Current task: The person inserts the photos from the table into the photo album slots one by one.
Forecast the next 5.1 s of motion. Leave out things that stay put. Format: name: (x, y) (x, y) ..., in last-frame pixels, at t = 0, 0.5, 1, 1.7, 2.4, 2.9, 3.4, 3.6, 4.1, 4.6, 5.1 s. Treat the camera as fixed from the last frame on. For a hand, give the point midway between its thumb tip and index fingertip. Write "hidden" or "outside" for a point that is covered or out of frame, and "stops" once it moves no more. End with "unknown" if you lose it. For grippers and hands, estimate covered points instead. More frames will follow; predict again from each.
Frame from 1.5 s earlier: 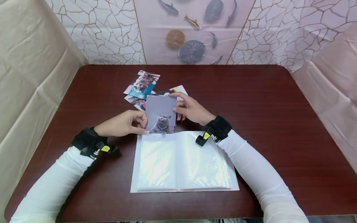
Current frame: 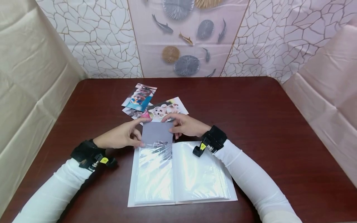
gray cat photo: (157, 145) (156, 149) (156, 152) (156, 158) (155, 164) (155, 168) (155, 171) (155, 172) (155, 172) (147, 165) (146, 165)
white photo album: (174, 173) (174, 173) (174, 173) (174, 173) (174, 173) (174, 173) (174, 173) (174, 173) (174, 172) (166, 163) (165, 163)
left hand: (152, 131) (152, 134) (153, 136) (153, 138) (152, 141) (151, 143) (151, 145) (153, 144) (162, 145) (156, 139) (154, 123)
right hand: (169, 126) (169, 129) (169, 130) (171, 136) (172, 139) (172, 142) (172, 143) (174, 140) (192, 140) (196, 136) (193, 138)

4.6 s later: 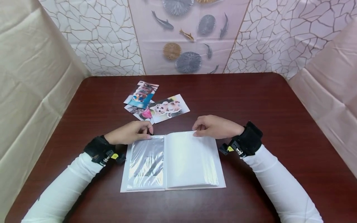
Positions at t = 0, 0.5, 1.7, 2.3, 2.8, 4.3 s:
left hand: (156, 136) (154, 121) (156, 110) (152, 102) (152, 102) (154, 99)
right hand: (197, 134) (193, 136) (192, 134) stops

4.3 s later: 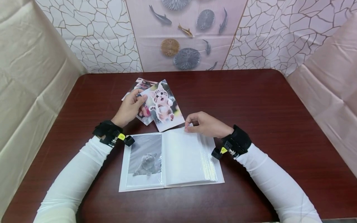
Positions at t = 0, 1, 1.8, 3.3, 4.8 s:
white kitten photo: (162, 105) (168, 106) (174, 105) (174, 109) (176, 116)
left hand: (152, 97) (162, 108) (167, 107) (165, 100) (166, 104)
right hand: (190, 130) (189, 125) (188, 122) stops

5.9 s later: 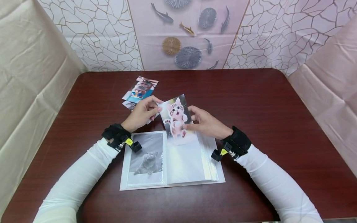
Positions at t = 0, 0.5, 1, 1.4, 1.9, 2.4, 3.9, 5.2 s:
white kitten photo: (178, 120) (180, 123) (180, 126) (181, 127) (181, 130) (182, 134) (182, 146) (178, 149)
left hand: (166, 106) (168, 108) (169, 111) (169, 112) (169, 115) (170, 116) (174, 125) (178, 125)
right hand: (187, 121) (188, 113) (189, 113) (189, 114) (188, 115) (187, 118) (188, 125) (183, 118)

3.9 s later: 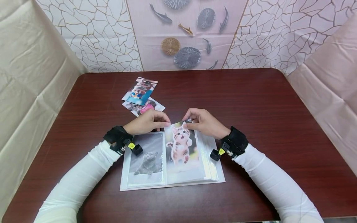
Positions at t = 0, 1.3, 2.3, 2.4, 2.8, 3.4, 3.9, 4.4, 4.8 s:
left hand: (173, 126) (177, 125) (158, 121) (157, 123) (155, 130) (151, 120) (138, 100) (144, 97) (144, 97)
right hand: (187, 125) (182, 119) (180, 135) (181, 135) (181, 135) (184, 134) stops

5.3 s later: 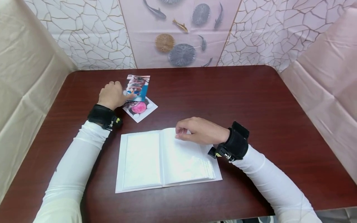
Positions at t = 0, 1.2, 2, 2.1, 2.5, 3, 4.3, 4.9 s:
hamster with sunglasses photo: (137, 88) (133, 86) (136, 86) (141, 89) (140, 108) (141, 123) (154, 107) (154, 107)
white photo album: (161, 157) (161, 158) (169, 161) stops
tabby cat with pink ball photo: (138, 107) (134, 109) (112, 113) (107, 112) stops
left hand: (131, 93) (129, 93) (127, 85) (129, 87) (136, 91) (141, 103) (147, 136) (148, 140)
right hand: (180, 137) (170, 141) (174, 154) (175, 152) (175, 125) (156, 109) (172, 99) (172, 99)

